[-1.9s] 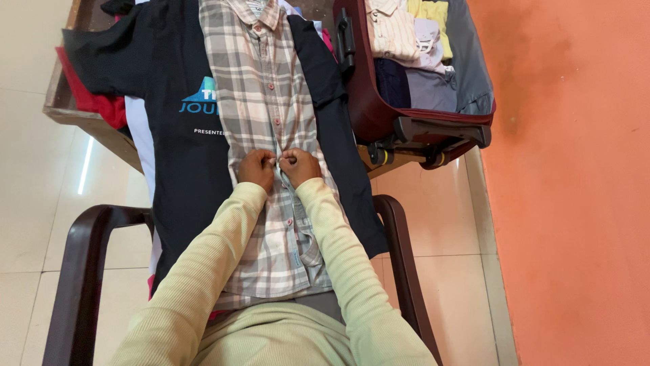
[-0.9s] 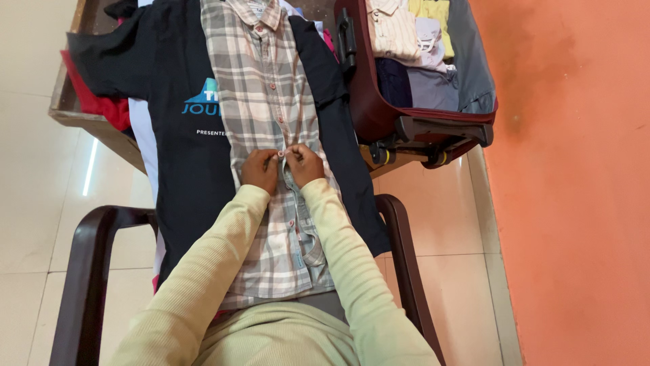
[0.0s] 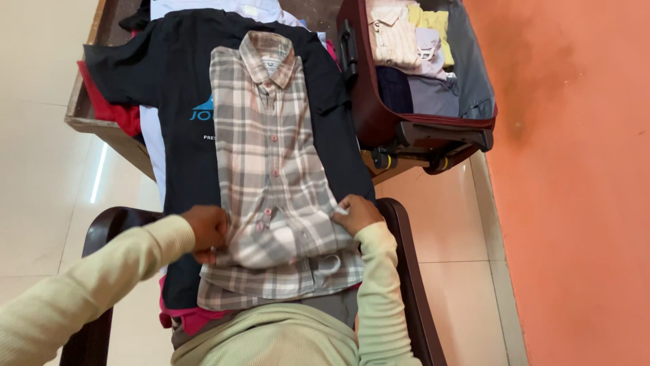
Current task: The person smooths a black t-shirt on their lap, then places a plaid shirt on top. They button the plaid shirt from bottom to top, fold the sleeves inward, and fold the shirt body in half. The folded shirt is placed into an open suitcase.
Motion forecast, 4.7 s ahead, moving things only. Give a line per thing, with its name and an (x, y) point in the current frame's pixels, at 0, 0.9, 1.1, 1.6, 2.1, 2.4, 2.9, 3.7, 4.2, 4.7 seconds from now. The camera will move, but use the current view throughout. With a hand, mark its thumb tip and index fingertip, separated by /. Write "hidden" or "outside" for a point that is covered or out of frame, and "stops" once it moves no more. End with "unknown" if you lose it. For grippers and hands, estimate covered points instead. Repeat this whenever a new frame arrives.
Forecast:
left hand: (224, 243)/(218, 239) (270, 173)/(276, 167) (281, 184)/(276, 170) (282, 180)/(274, 175) (274, 174)/(271, 174) (273, 174)/(270, 174) (273, 172)/(270, 173) (271, 170)/(273, 172) (280, 188)/(284, 184) (283, 191)/(289, 190)
right hand: (334, 216)/(345, 207) (284, 176)/(285, 171) (288, 175)/(286, 172) (287, 172)/(287, 169) (284, 173)/(284, 173) (282, 175)/(284, 174) (279, 178)/(283, 178) (281, 179)/(287, 177) (297, 169)/(297, 168) (274, 152)/(286, 145)

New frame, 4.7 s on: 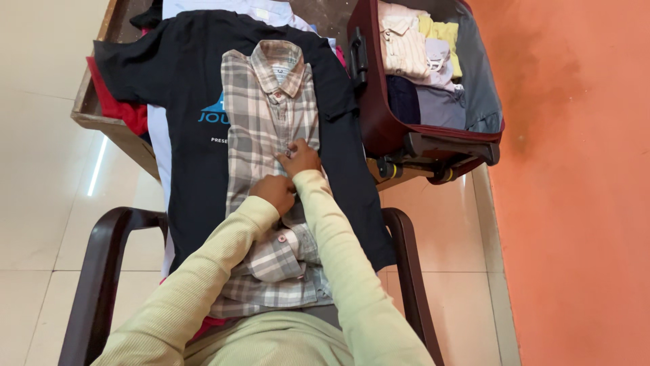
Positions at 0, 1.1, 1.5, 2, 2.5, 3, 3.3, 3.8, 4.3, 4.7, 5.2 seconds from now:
grey plaid button-up shirt: (277, 173) (282, 183) (281, 181) (281, 182) (281, 183) (284, 184) (285, 186) (284, 174) (291, 180) (286, 202) (287, 204)
left hand: (288, 193)/(293, 192) (280, 152)/(280, 149) (278, 152)/(280, 150) (279, 154)/(281, 153) (280, 147)/(275, 142) (292, 168)/(291, 156) (290, 173)/(284, 167) (292, 176)/(291, 172) (293, 175)/(296, 164) (288, 164)/(294, 148) (282, 158)/(279, 154)
right hand: (279, 153)/(292, 147) (288, 155)/(290, 154) (286, 156)/(287, 154) (288, 155)/(289, 155) (297, 149)/(298, 149) (304, 145)/(311, 143) (296, 151)/(303, 145) (291, 91)/(300, 98) (302, 98)/(309, 97) (292, 165)/(297, 158) (290, 164)/(298, 153)

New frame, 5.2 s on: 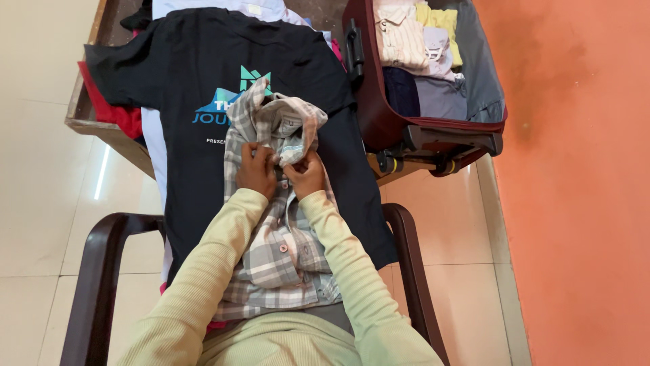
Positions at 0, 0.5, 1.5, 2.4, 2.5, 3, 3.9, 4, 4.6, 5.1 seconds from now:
grey plaid button-up shirt: (282, 205) (280, 206) (278, 205) (279, 206) (279, 206) (279, 207) (281, 205) (281, 205) (285, 176) (278, 182)
left hand: (275, 159)/(272, 156) (272, 160)/(272, 157) (272, 160)/(272, 155) (275, 160)/(274, 157) (272, 158)/(272, 156) (274, 161)/(274, 158) (273, 161)/(259, 153) (273, 157)/(263, 159) (247, 50)/(252, 43) (243, 110)/(237, 114)
right hand: (284, 165)/(292, 154) (282, 166)/(288, 156) (281, 164)/(283, 160) (286, 160)/(286, 161) (277, 166)/(282, 161) (286, 164)/(285, 162) (310, 151)/(316, 150) (320, 151)/(321, 147) (322, 63)/(324, 65) (261, 108)/(269, 107)

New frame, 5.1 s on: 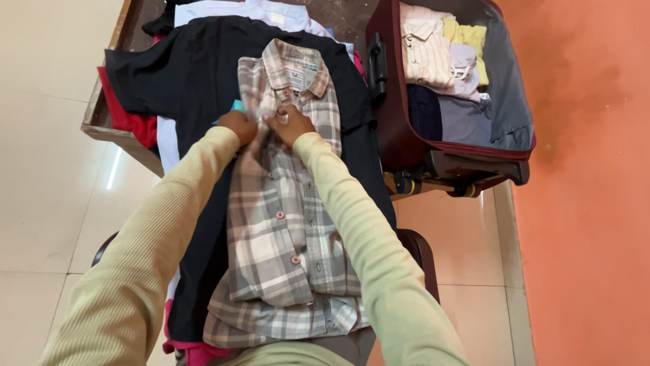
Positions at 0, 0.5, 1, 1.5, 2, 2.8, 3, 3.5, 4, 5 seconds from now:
grey plaid button-up shirt: (287, 198) (291, 200) (317, 201) (333, 205) (331, 211) (256, 206) (240, 212) (255, 210) (257, 207) (258, 192)
left hand: (256, 124)/(250, 127) (279, 239)/(253, 239) (316, 277)/(312, 239) (336, 314)/(321, 290) (312, 206)/(302, 189) (147, 190)/(136, 195) (144, 204)/(116, 201) (203, 258)/(178, 200) (245, 169)/(230, 152) (246, 79)/(250, 72)
right hand: (275, 123)/(282, 122) (292, 112)/(297, 103) (346, 107)/(344, 107) (335, 128)/(356, 126) (393, 106)/(388, 100) (293, 101)/(295, 97) (328, 146)/(346, 152) (327, 255)/(326, 237) (341, 146)/(352, 136) (285, 108)/(294, 100)

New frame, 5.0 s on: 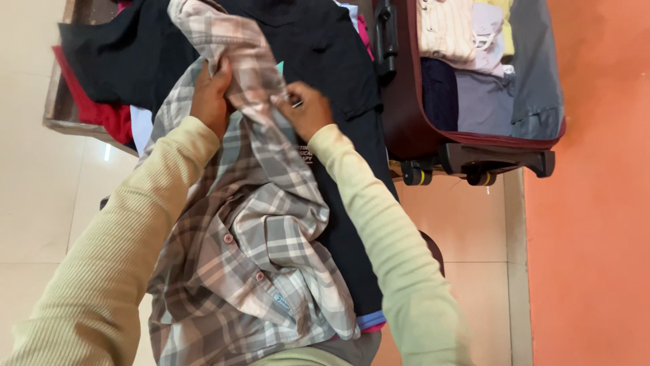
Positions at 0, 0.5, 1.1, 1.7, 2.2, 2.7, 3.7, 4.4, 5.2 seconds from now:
grey plaid button-up shirt: (249, 198) (255, 191) (264, 191) (262, 185) (259, 162) (235, 177) (236, 193) (247, 187) (253, 211)
left hand: (225, 65)/(230, 52) (230, 54)/(226, 62) (191, 107)/(166, 100) (205, 91)/(180, 80) (238, 118)/(230, 107) (251, 225)/(259, 225) (333, 277)/(337, 260) (295, 320)/(298, 295) (321, 314)/(301, 294)
right hand: (276, 98)/(287, 87) (361, 83)/(380, 71) (415, 114)/(419, 98) (359, 94)/(362, 89) (344, 122)/(366, 131) (328, 217)/(319, 216) (427, 182)/(431, 167) (362, 302)/(373, 257) (325, 338)/(334, 301)

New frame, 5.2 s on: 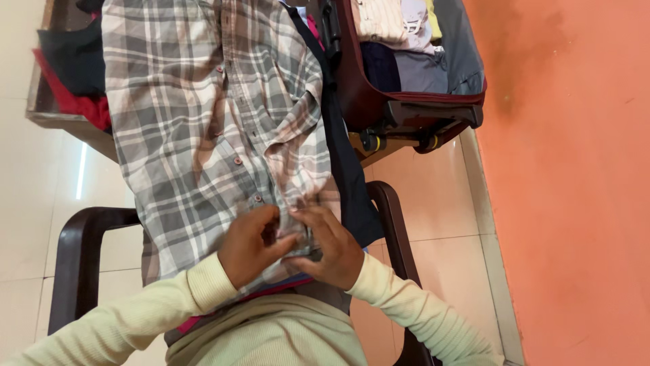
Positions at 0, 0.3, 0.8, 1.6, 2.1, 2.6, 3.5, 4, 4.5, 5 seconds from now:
left hand: (294, 240)/(275, 226) (301, 249)/(288, 217) (289, 243)/(298, 225) (291, 239)/(295, 226) (288, 235)/(290, 237) (288, 240)/(289, 239) (281, 246)/(280, 245) (268, 250)/(264, 245) (289, 227)/(288, 216) (287, 226)/(287, 222)
right hand: (297, 254)/(299, 212) (308, 235)/(306, 217) (307, 241)/(310, 219) (298, 250)/(303, 227) (297, 250)/(300, 238) (301, 254)/(300, 239) (322, 231)/(322, 229) (325, 201)/(320, 199) (312, 224)/(303, 215) (296, 231)/(300, 218)

